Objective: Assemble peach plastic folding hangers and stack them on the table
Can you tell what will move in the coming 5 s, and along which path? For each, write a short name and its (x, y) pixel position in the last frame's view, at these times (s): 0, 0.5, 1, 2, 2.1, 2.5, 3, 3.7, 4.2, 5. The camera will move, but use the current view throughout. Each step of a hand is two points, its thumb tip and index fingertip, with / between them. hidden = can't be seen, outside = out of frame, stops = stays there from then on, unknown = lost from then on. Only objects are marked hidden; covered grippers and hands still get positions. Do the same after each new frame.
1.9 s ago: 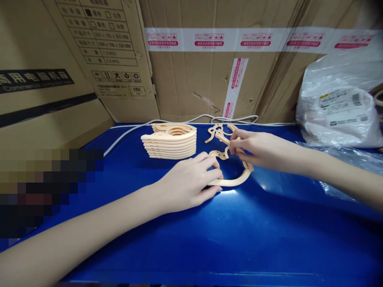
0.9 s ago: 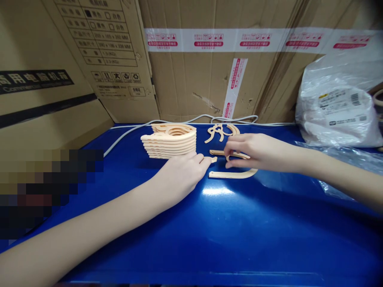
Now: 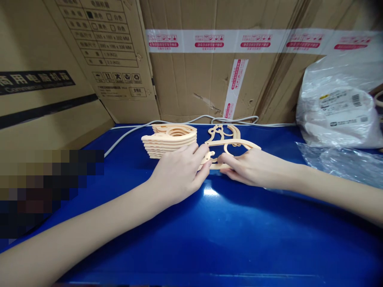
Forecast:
left hand: (207, 161)/(205, 156) (205, 161)/(198, 175) (211, 169)/(200, 170) (211, 167)/(199, 167) (211, 167)/(199, 167) (211, 166)/(199, 167) (210, 166)/(199, 168) (212, 168)/(200, 170) (211, 168)/(202, 168) (217, 172)/(205, 172)
right hand: (224, 170)/(223, 166) (224, 169)/(220, 162) (223, 168)/(224, 167) (223, 169)/(226, 169) (224, 168)/(225, 167) (224, 168)/(223, 166) (223, 169)/(224, 167) (224, 166)/(224, 164) (221, 166)/(220, 165) (219, 179)/(220, 177)

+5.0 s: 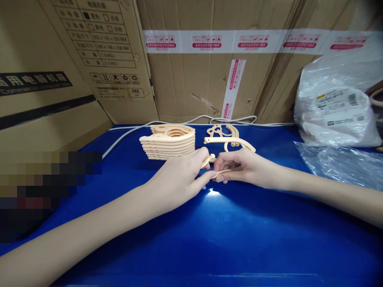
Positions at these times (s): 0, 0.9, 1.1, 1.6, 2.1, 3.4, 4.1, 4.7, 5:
peach plastic folding hanger: (236, 153) (234, 150) (234, 150) (234, 151) (232, 157) (233, 156) (230, 157) (231, 163) (232, 164)
left hand: (215, 173)/(203, 173) (217, 174)/(197, 176) (216, 173)/(198, 177) (210, 172)/(199, 173) (209, 172)/(198, 172) (206, 174)/(197, 176) (208, 182)/(200, 182) (211, 184)/(213, 182) (213, 184)/(215, 183)
right hand: (217, 180)/(218, 178) (220, 170)/(229, 169) (220, 170)/(227, 169) (219, 171)/(226, 171) (218, 175)/(229, 176) (218, 175)/(218, 168) (228, 140)/(224, 149) stops

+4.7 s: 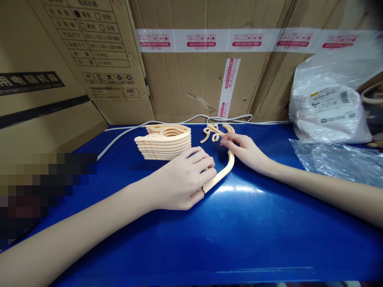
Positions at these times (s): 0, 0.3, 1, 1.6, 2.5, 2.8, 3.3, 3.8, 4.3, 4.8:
peach plastic folding hanger: (225, 161) (226, 162) (224, 161) (224, 160) (223, 162) (221, 168) (220, 179) (226, 192) (219, 193) (193, 183)
small peach plastic clip hook: hidden hidden hidden hidden hidden (229, 133) (229, 133) (229, 133) (223, 144) (230, 147)
left hand: (205, 183)/(208, 181) (207, 182)/(210, 181) (193, 173)/(213, 172) (209, 181)/(205, 178) (214, 183)/(218, 183) (216, 183)/(221, 181) (216, 191)/(225, 185) (206, 195)/(222, 199) (215, 175)/(210, 175) (192, 170)/(193, 171)
right hand: (223, 141)/(221, 148) (224, 142)/(221, 147) (222, 143)/(221, 147) (224, 147)/(219, 147) (226, 153)/(226, 160) (225, 162)/(223, 170) (221, 164)/(218, 163) (212, 159)/(210, 159) (234, 129)/(231, 127) (234, 128)/(231, 129)

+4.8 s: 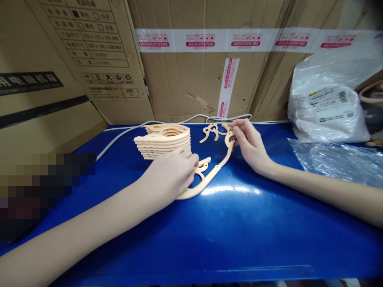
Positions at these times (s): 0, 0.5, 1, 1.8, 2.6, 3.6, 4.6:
peach plastic folding hanger: (193, 183) (192, 177) (193, 176) (196, 170) (193, 167) (186, 168) (184, 168)
small peach plastic clip hook: (229, 147) (231, 154) (235, 148) (219, 146) (220, 157) (217, 160) (213, 160)
left hand: (191, 170)/(193, 170) (184, 167)/(190, 169) (188, 165)/(196, 163) (207, 169)/(204, 167) (207, 166)/(206, 166) (207, 169)/(208, 161) (206, 167)/(208, 162)
right hand: (233, 127)/(230, 128) (228, 132)/(225, 134) (234, 130)/(228, 134) (215, 148)/(214, 148) (212, 163)/(214, 161) (212, 165)/(217, 167) (210, 164)/(218, 165)

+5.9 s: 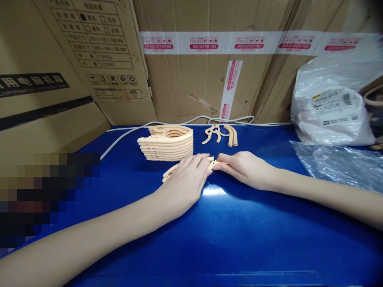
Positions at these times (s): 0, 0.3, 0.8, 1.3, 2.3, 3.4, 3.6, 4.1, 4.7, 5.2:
peach plastic folding hanger: (188, 169) (189, 169) (189, 169) (190, 169) (225, 181) (215, 180) (213, 176) (213, 180) (210, 178) (210, 179)
small peach plastic clip hook: (217, 163) (218, 165) hidden hidden hidden hidden hidden (241, 172) (228, 167) (224, 171)
left hand: (210, 172)/(212, 167) (211, 173)/(213, 169) (211, 174)/(214, 171) (210, 175)/(214, 171) (221, 190)/(225, 182) (222, 183)/(224, 175) (219, 174)/(219, 175) (208, 168)/(211, 163) (204, 164)/(210, 166) (205, 168)/(210, 170)
right hand: (214, 166)/(223, 171) (215, 169)/(224, 173) (216, 172)/(226, 169) (217, 174)/(226, 172) (252, 157)/(263, 174) (231, 156)/(234, 155) (231, 160)/(232, 157) (240, 189)/(235, 174) (223, 153)/(224, 155) (217, 155)/(217, 154)

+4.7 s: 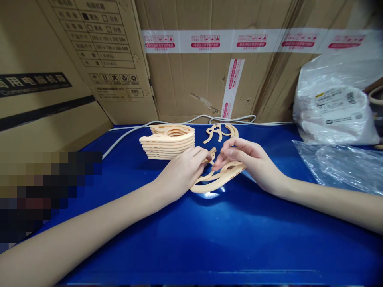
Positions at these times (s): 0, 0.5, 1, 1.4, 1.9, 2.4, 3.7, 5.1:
peach plastic folding hanger: (212, 176) (212, 177) (212, 179) (210, 183) (211, 176) (213, 174) (225, 181) (227, 157)
small peach plastic clip hook: (230, 166) (226, 169) (229, 179) (232, 188) (228, 170) hidden (227, 162) hidden
left hand: (206, 163)/(212, 165) (206, 166)/(211, 169) (204, 166)/(209, 166) (204, 167)/(208, 167) (205, 167)/(211, 169) (198, 169)/(216, 169) (209, 171)/(219, 163) (220, 176)/(218, 147)
right hand: (226, 151)/(226, 154) (219, 154)/(218, 152) (215, 169)/(217, 171) (232, 211)/(228, 194) (229, 185)/(225, 174) (226, 176)/(222, 166) (232, 165)/(220, 158) (230, 126)/(228, 154)

